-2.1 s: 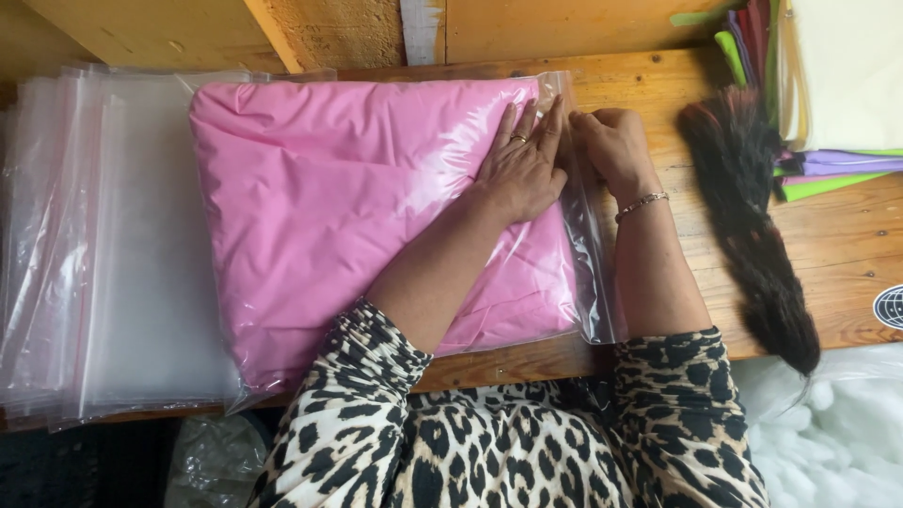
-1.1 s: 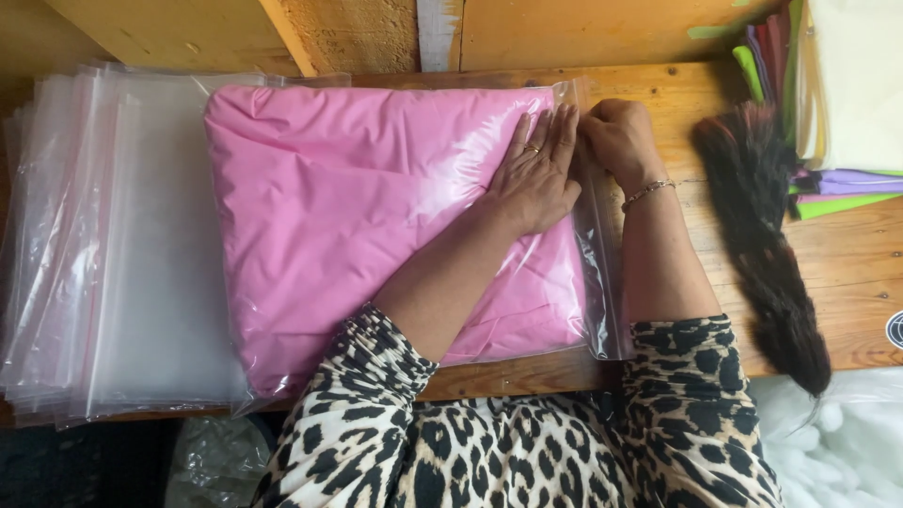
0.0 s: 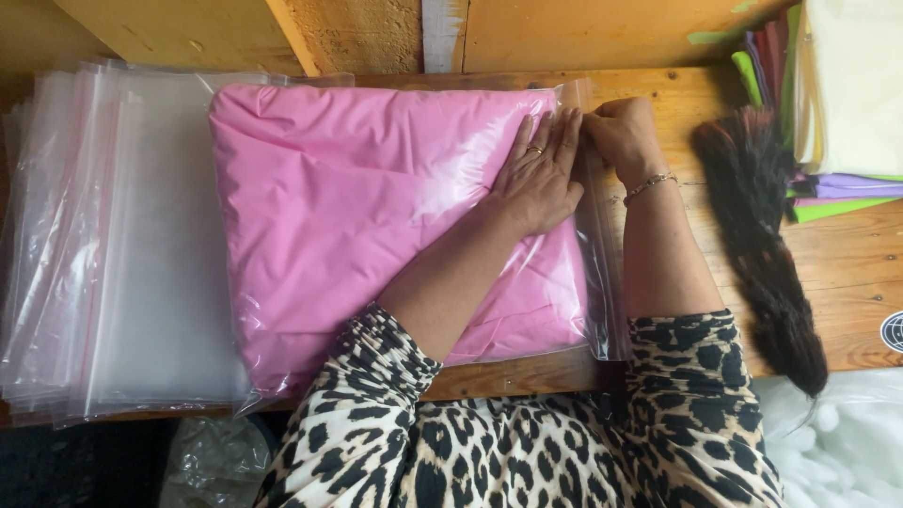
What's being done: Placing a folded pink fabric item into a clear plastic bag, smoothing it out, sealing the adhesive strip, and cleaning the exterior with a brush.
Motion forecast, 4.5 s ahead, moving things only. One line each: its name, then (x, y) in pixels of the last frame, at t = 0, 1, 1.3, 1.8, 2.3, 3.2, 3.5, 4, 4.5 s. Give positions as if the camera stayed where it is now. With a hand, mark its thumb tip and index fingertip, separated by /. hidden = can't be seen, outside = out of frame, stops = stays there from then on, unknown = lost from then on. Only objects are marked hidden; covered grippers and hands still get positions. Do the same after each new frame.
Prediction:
clear plastic bag with pink fabric: (406, 233) (402, 231) (401, 230) (398, 232) (396, 230) (391, 231) (401, 234) (475, 277) (478, 268)
left hand: (578, 184)/(580, 114) (574, 184)/(586, 119) (574, 181)/(585, 131) (579, 165)/(585, 132) (581, 168)/(585, 134) (583, 162)/(584, 118) (593, 146)/(590, 142) (625, 219)/(614, 178) (500, 296)/(487, 225)
right hand: (584, 122)/(598, 140) (588, 149)/(587, 152) (587, 166)/(589, 173) (583, 200)/(611, 216) (602, 281)/(604, 291) (613, 326)/(604, 330) (590, 314)/(589, 325) (693, 278)/(753, 249) (509, 271)/(540, 212)

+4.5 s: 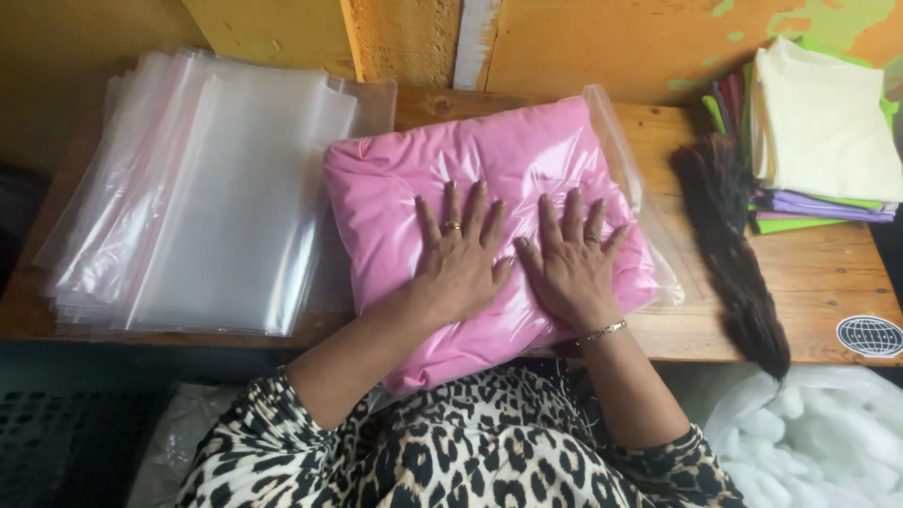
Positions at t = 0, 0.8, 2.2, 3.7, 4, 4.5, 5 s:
clear plastic bag with pink fabric: (488, 237) (513, 236) (519, 243) (523, 213) (517, 224) (512, 220) (512, 219)
left hand: (506, 260)/(499, 201) (482, 195)/(469, 144) (498, 228)/(465, 182) (485, 247)/(471, 236) (508, 186)/(498, 141) (516, 191)/(495, 145) (521, 172)/(508, 125)
right hand: (515, 240)/(544, 196) (599, 203)/(625, 177) (551, 210)/(588, 152) (597, 225)/(613, 197) (556, 230)/(585, 189) (564, 221)/(589, 182) (550, 168)/(564, 135)

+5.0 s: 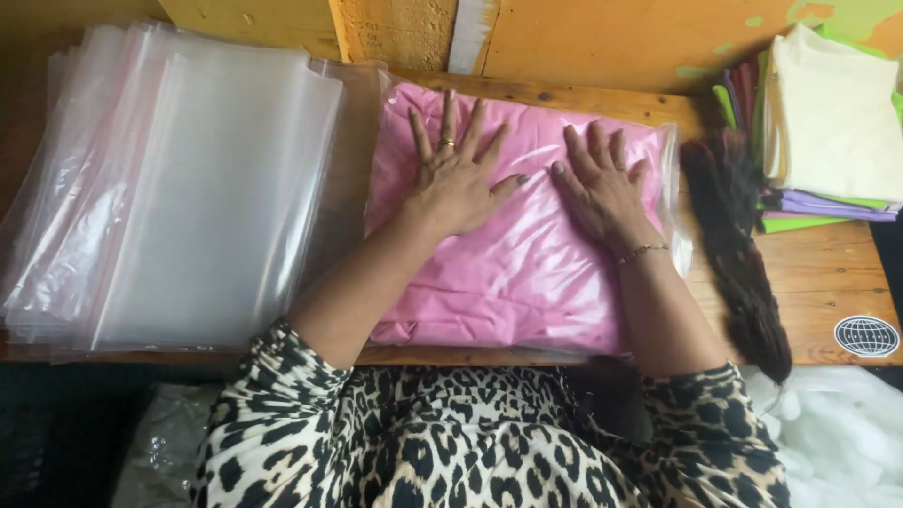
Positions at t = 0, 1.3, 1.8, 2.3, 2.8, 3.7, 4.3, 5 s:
dark bristle brush: (734, 251) (734, 251) (734, 251) (749, 241) (482, 226) (622, 199) (507, 202) (485, 241)
left hand: (526, 173)/(512, 118) (490, 174)/(473, 126) (487, 176)/(469, 127) (470, 164)/(440, 101) (464, 169)/(442, 101) (449, 167)/(422, 98) (428, 154)/(415, 95) (425, 150)/(412, 93)
right hand: (555, 165)/(569, 128) (689, 234)/(698, 271) (694, 330)/(695, 307) (754, 299)/(763, 306) (522, 289)/(511, 247) (621, 242)/(626, 232) (515, 253)/(521, 216) (518, 308)/(519, 258)

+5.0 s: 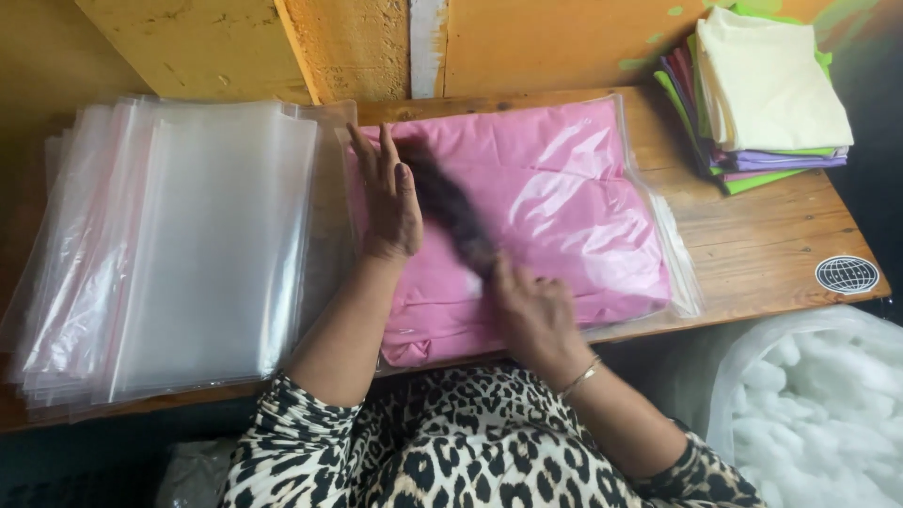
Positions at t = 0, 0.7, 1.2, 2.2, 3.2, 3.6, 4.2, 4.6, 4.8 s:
dark bristle brush: (463, 229) (449, 236) (579, 168) (496, 148) (505, 216) (600, 187) (638, 197) (448, 226) (596, 159)
left hand: (400, 166)/(381, 118) (420, 172)/(393, 128) (507, 221)/(494, 182) (518, 296)/(506, 236) (475, 295)/(443, 209) (483, 291)/(450, 207) (487, 295)/(459, 212) (466, 297)/(428, 208) (475, 298)/(441, 208)
right hand: (513, 300)/(505, 253) (503, 313)/(491, 266) (590, 239)/(587, 199) (536, 157)/(519, 152) (541, 285)/(542, 266) (605, 252)/(616, 249) (640, 235)/(652, 233) (505, 281)/(496, 250) (607, 195)/(613, 193)

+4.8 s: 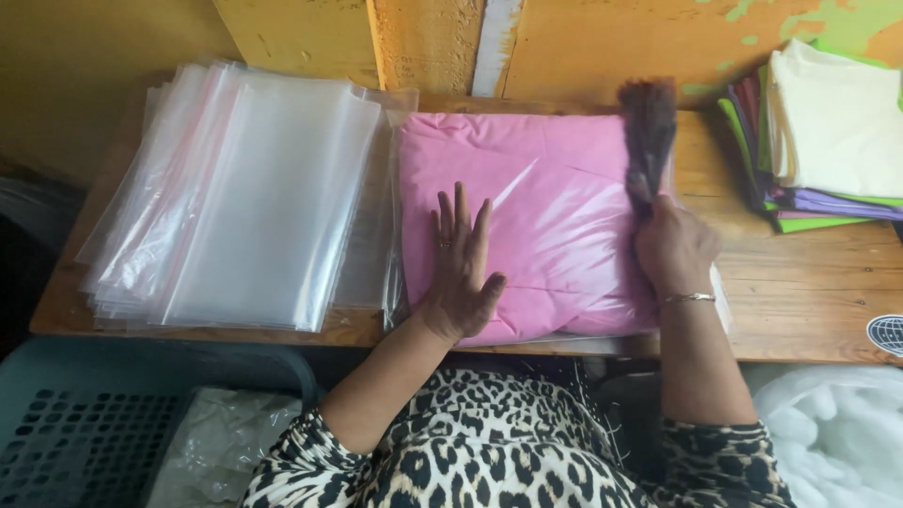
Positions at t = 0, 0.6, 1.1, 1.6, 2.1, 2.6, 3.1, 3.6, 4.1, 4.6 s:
clear plastic bag with pink fabric: (545, 229) (547, 224) (547, 226) (540, 223) (543, 228) (541, 227) (549, 232) (526, 239) (571, 280) (574, 267)
dark bristle brush: (648, 176) (582, 199) (502, 245) (533, 182) (594, 129) (569, 121) (583, 139) (669, 216) (676, 189) (739, 208)
left hand: (509, 285)/(489, 196) (525, 265)/(493, 203) (511, 284)/(486, 264) (598, 277)/(568, 231) (586, 286)/(579, 222) (582, 290)/(578, 226) (583, 299)/(583, 235) (566, 249)/(531, 214) (503, 296)/(602, 257) (541, 290)/(557, 249)
right hand: (653, 215)/(660, 214) (605, 266)/(607, 254) (558, 302)/(544, 277) (603, 236)/(585, 226) (622, 142)/(615, 138) (598, 134)/(589, 129) (627, 162)/(617, 159) (717, 255)/(723, 266) (731, 260)/(709, 230) (780, 259)/(754, 231)

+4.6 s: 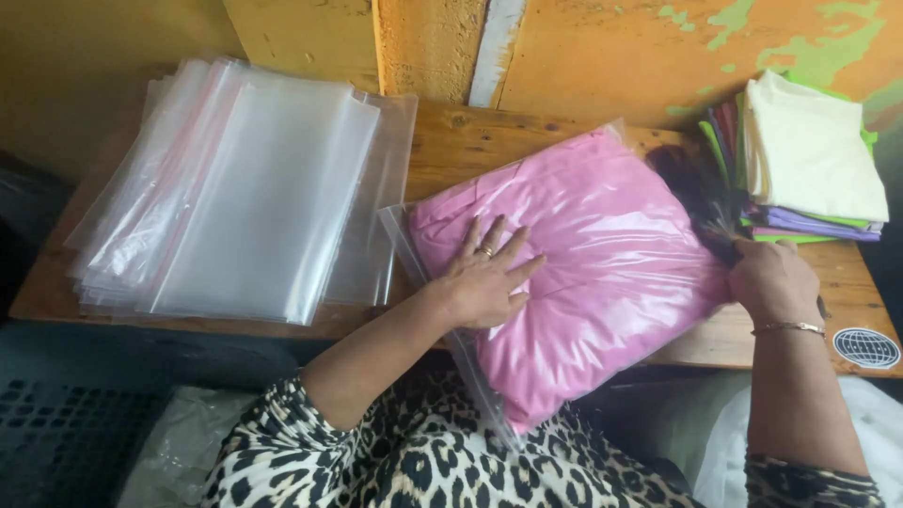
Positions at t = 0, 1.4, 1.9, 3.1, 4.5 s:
clear plastic bag with pink fabric: (562, 271) (539, 246) (533, 246) (538, 245) (552, 247)
dark bristle brush: (717, 223) (646, 241) (697, 215) (661, 186) (592, 211)
left hand: (530, 292)/(545, 254) (555, 256)/(533, 191) (557, 266)/(528, 194) (559, 268)/(525, 198) (541, 254)/(506, 176)
right hand: (753, 272)/(730, 245) (669, 333)/(649, 271) (719, 254)/(707, 234) (685, 215)/(685, 195) (631, 248)/(619, 236)

